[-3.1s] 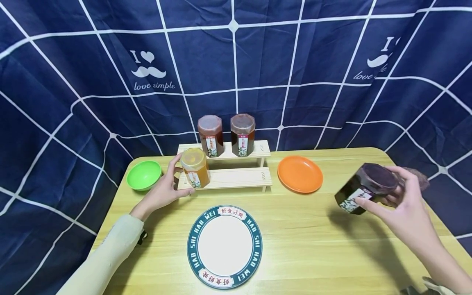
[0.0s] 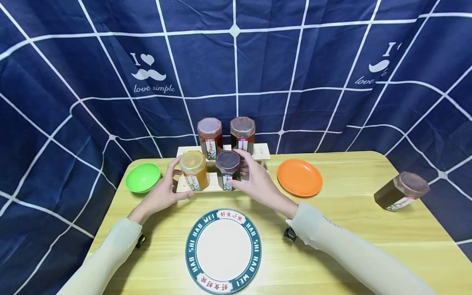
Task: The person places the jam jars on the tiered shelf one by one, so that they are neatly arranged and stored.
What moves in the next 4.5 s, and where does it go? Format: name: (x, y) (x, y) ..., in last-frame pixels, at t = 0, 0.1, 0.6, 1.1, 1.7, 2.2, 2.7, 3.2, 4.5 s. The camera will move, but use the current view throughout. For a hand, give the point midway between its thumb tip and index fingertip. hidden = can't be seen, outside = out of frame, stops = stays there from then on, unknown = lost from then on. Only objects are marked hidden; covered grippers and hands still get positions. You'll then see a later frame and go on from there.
right hand: (237, 166) (237, 166) (241, 168) (249, 169) (274, 174) (306, 176) (346, 182) (395, 182) (436, 189)

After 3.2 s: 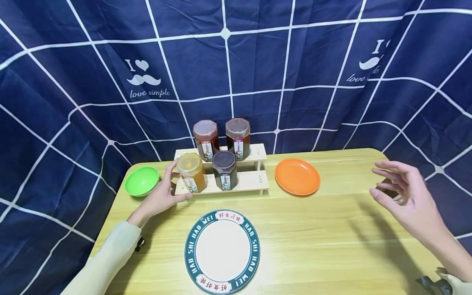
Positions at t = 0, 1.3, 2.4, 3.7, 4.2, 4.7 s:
reddish-brown jam jar: (396, 188) (396, 188) (398, 188) (375, 190) (353, 186) (323, 176)
right hand: (389, 179) (432, 185) (414, 185) (393, 186) (370, 181) (337, 172)

